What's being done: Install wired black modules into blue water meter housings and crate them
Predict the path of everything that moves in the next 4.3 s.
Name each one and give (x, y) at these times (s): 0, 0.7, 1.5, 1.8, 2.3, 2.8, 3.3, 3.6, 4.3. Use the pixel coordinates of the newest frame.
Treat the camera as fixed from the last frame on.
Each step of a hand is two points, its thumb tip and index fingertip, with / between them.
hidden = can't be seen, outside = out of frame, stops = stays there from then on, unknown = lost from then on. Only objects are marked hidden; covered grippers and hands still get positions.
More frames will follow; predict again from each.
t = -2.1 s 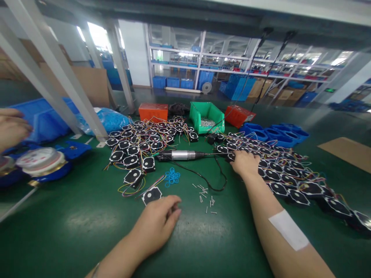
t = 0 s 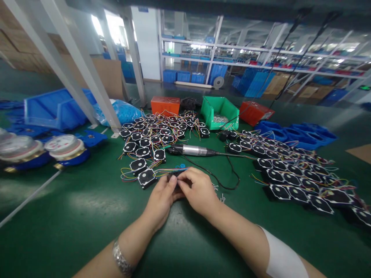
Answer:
black wired module with white rim: (176, 178) (159, 171) (176, 181) (180, 180) (190, 184) stops
small silver screws: hidden hidden hidden hidden hidden (211, 182) (201, 197) (199, 196) (201, 193)
left hand: (177, 176)/(180, 174) (162, 168)/(166, 166) (179, 179)/(177, 176) (179, 181)/(178, 178) (179, 182)/(183, 177) (191, 198)/(187, 180) (190, 196)/(185, 176) stops
right hand: (179, 180)/(177, 182) (172, 175)/(169, 167) (218, 198)/(212, 187) (212, 196)/(214, 188) (218, 191)/(213, 190) (211, 184)/(208, 184) (199, 199)/(198, 186) (197, 198)/(198, 188) (198, 187)/(202, 187)

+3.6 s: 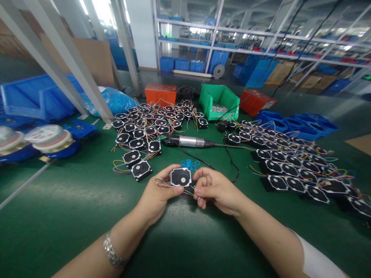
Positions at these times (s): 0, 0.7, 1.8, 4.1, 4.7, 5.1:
black wired module with white rim: (181, 178) (182, 179) (186, 186) (193, 192) (195, 212) (197, 217)
small silver screws: (195, 188) (197, 185) (196, 177) hidden hidden hidden
left hand: (186, 188)/(180, 167) (187, 189)/(182, 168) (187, 195)/(186, 171) (186, 192)/(186, 179) (195, 210)/(183, 196) (195, 213)/(184, 200)
right hand: (193, 191)/(195, 180) (194, 180)/(199, 179) (200, 178)/(195, 176) unknown

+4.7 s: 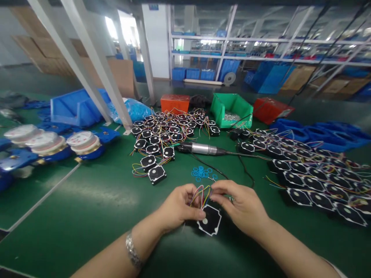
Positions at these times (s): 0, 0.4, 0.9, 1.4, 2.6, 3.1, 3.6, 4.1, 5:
black wired module with white rim: (209, 220) (211, 225) (212, 237) (206, 239) (166, 179) stops
black wired module with white rim: (293, 179) (293, 179) (293, 179) (293, 179) (287, 176) (242, 183) (195, 188) (202, 191) (198, 186)
left hand: (210, 218)/(197, 203) (210, 220)/(198, 207) (209, 229)/(199, 212) (206, 228)/(195, 208) (201, 203)/(200, 183) (207, 207)/(218, 195) (192, 179)/(197, 182) (197, 183)/(203, 185) (199, 184)/(197, 184)
right hand: (214, 192)/(209, 189) (209, 198)/(209, 199) (207, 206)/(210, 208) (213, 214)/(207, 221) (287, 182)/(289, 168) (227, 197)/(235, 164) (218, 174)/(216, 173) (206, 189)/(207, 192) (215, 183)/(218, 183)

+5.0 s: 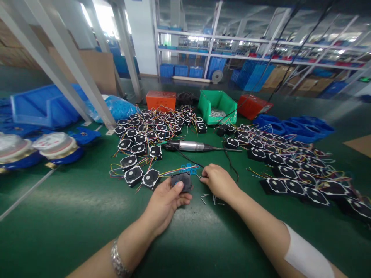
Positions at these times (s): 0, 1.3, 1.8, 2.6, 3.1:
black wired module with white rim: (181, 183) (185, 186) (182, 181) (178, 182) (186, 189)
small silver screws: hidden (202, 177) (196, 179) (190, 182) (196, 180)
left hand: (185, 181)/(184, 181) (186, 190)/(182, 176) (187, 193)/(183, 179) (180, 181)/(175, 173) (189, 193)/(183, 177)
right hand: (203, 179)/(205, 178) (205, 177)/(203, 178) (195, 181)/(195, 179) (194, 184)/(188, 178) (196, 180)/(196, 181)

